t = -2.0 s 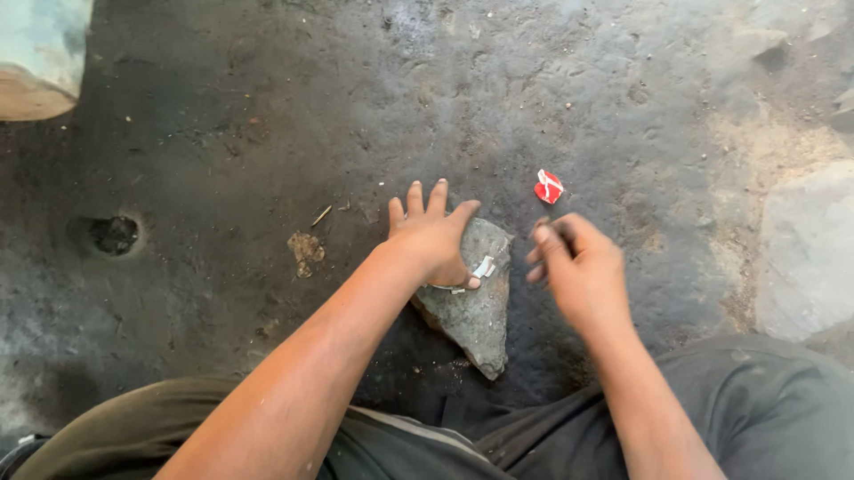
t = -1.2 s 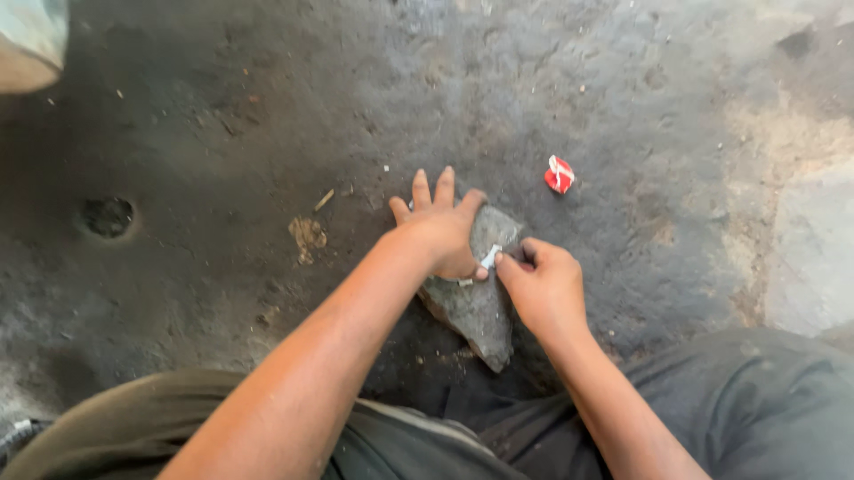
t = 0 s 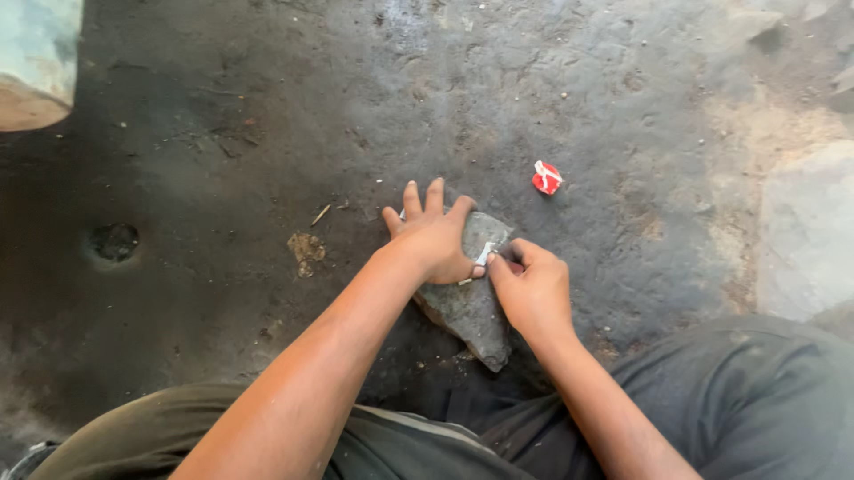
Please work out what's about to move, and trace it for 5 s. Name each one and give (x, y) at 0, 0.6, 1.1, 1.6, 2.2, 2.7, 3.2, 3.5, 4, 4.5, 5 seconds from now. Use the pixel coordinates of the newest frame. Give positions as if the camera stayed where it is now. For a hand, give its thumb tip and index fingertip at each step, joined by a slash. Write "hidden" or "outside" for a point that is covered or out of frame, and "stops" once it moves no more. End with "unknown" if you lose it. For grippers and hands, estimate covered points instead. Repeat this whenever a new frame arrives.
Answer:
folded sandpaper piece: (504, 253) hidden hidden hidden hidden (520, 247) (516, 253) (519, 237) (501, 249) hidden hidden
left hand: (481, 276)/(468, 201) (480, 282)/(468, 207) (480, 286)/(469, 207) (479, 282)/(467, 203) (479, 283)/(471, 204) (493, 289)/(494, 181) (494, 294)/(488, 186) (487, 298)/(493, 184) (480, 290)/(488, 179) (484, 281)/(488, 188) (489, 279)/(482, 201)
right hand: (494, 258)/(506, 264) (495, 251)/(505, 254) (497, 253)/(507, 255) (492, 250)/(506, 253) (545, 217)/(541, 234) (530, 245)/(518, 235) (518, 259)/(520, 249) (534, 251)/(531, 241) (514, 260)/(507, 251) (507, 282)/(499, 270) (511, 273)/(498, 250)

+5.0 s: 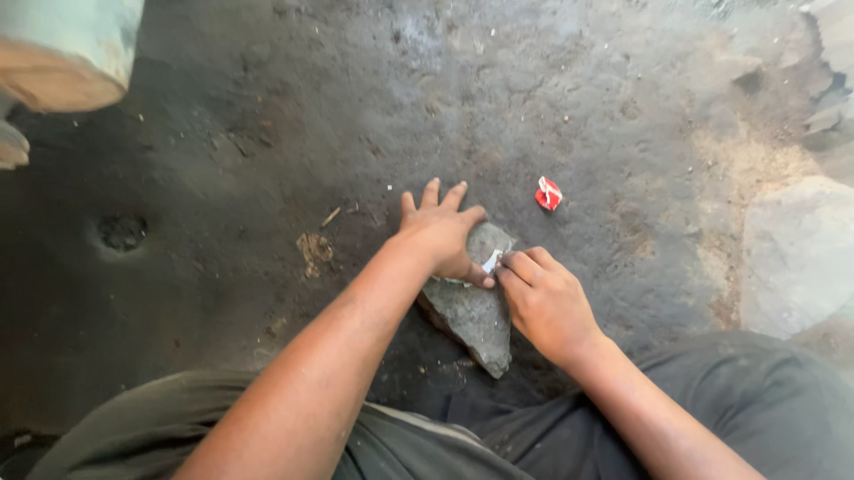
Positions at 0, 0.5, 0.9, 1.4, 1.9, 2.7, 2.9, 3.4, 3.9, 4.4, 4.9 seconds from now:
folded sandpaper piece: hidden hidden hidden hidden (510, 253) (508, 252) (510, 236) (520, 218) (516, 220) (504, 230) (532, 239)
left hand: (486, 291)/(482, 216) (479, 290)/(475, 215) (482, 290)/(477, 216) (484, 284)/(477, 213) (483, 290)/(475, 214) (486, 292)/(477, 219) (484, 298)/(477, 216) (513, 222)/(514, 212) (524, 209)/(506, 214) (507, 204)/(508, 232) (411, 170)/(396, 177)
right hand: (509, 286)/(497, 263) (505, 291)/(493, 267) (505, 284)/(495, 260) (509, 271)/(501, 252) (517, 251)/(512, 236) (502, 252)/(517, 252) (516, 232)/(509, 238) (526, 225)/(521, 222) (515, 235)/(511, 234) (510, 241)/(513, 236) (532, 235)/(527, 234)

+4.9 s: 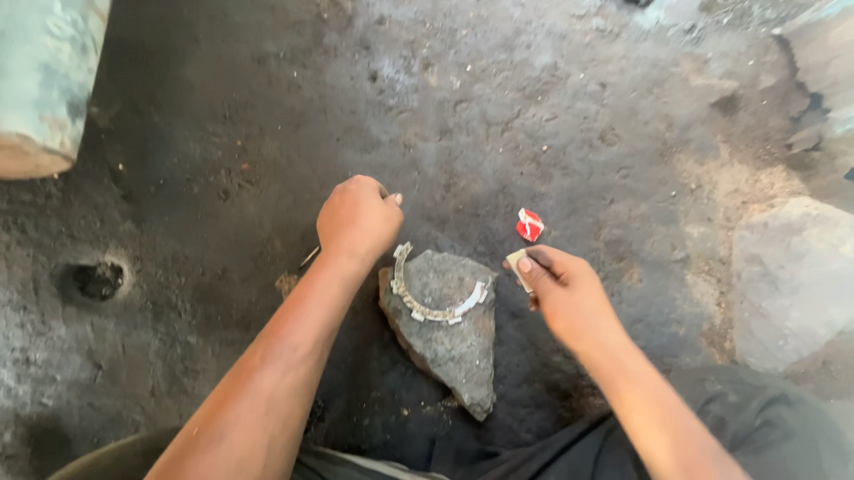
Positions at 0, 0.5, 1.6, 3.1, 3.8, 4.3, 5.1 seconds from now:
curved metal clutch plate segment: (430, 313) (430, 313) (430, 313) (430, 313) (456, 311) (439, 323) (440, 321)
folded sandpaper piece: (519, 267) (512, 269) (516, 257) (503, 256) (491, 282) (492, 277) (487, 272)
left hand: (396, 201)/(383, 208) (496, 239)/(485, 235) (513, 249)/(509, 252) (507, 252)/(503, 247) (476, 325)/(487, 235) (475, 332)/(501, 242) (478, 331)/(504, 240)
right hand: (519, 263)/(514, 262) (518, 261)/(513, 255) (524, 250)/(521, 242) (509, 257)/(511, 250) (494, 288)/(496, 279) (491, 281)/(496, 278) (487, 275)/(496, 269)

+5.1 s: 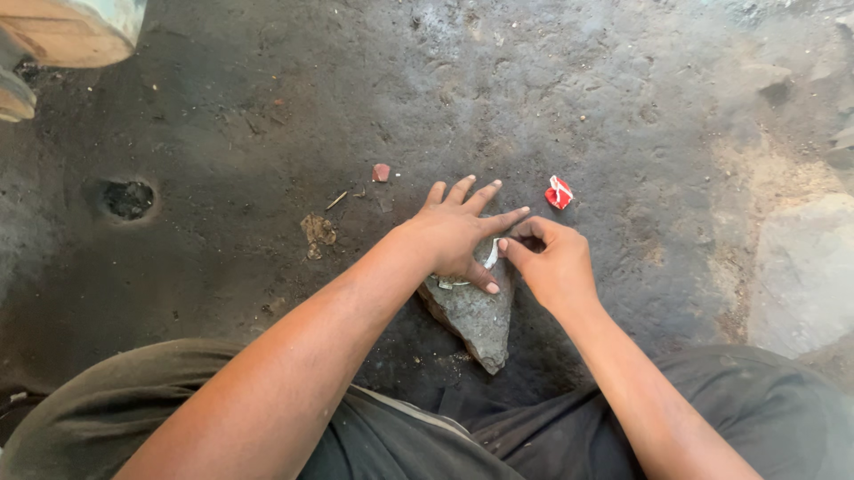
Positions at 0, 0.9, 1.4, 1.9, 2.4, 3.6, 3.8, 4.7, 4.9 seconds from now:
folded sandpaper piece: (504, 241) (505, 244) (522, 231) (507, 250) stops
left hand: (490, 298)/(526, 211) (488, 299)/(526, 211) (497, 285)/(509, 179) (489, 286)/(481, 181) (490, 286)/(484, 186) (491, 287)/(483, 187) (493, 285)/(485, 186) (493, 288)/(492, 183) (498, 290)/(500, 188)
right hand: (505, 244)/(514, 240) (507, 246)/(514, 241) (526, 225)/(529, 226) (510, 247)/(514, 250) (505, 254)/(514, 260) (508, 254)/(517, 258) (508, 250)/(517, 256) (512, 251)/(515, 238) (511, 256)/(512, 242)

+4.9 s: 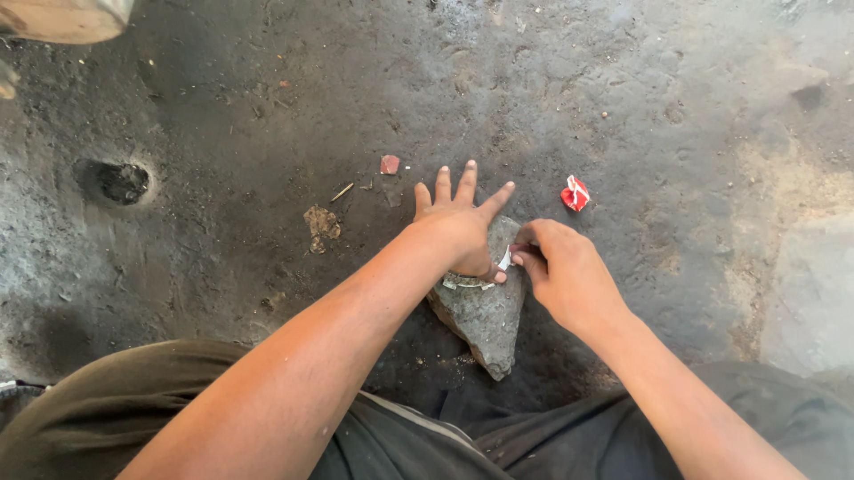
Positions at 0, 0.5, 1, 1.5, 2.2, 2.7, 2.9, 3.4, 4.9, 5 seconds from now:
folded sandpaper piece: (515, 255) (515, 245) (515, 242) (514, 242) (517, 243) (530, 236) (536, 234) (525, 241) (518, 247) (520, 253)
right hand: (519, 255)/(521, 241) (518, 247)/(527, 237) (518, 248)/(528, 241) (520, 246)/(530, 245) (518, 249)/(531, 248) (566, 218)/(577, 217) (545, 232)/(551, 222) (526, 240)/(528, 246) (518, 247)/(531, 247) (518, 248)/(532, 247)

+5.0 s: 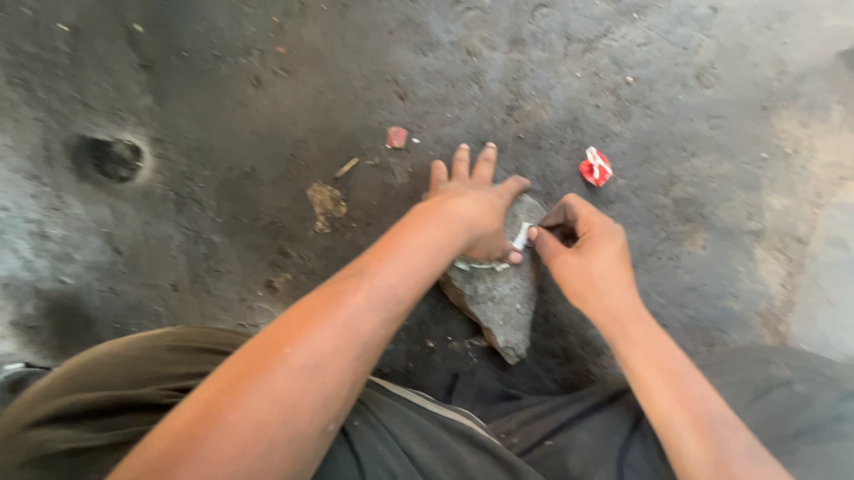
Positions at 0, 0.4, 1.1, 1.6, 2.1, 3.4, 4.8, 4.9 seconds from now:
folded sandpaper piece: (532, 231) (528, 221) (568, 208) (529, 232) (526, 234) (526, 229) (528, 238) (527, 223)
right hand: (531, 226)/(545, 225) (533, 228)/(548, 226) (564, 211)/(581, 203) (533, 233)/(538, 227) (529, 234)/(538, 233) (528, 223)/(544, 225) (529, 233)/(544, 235) (530, 230)/(544, 234)

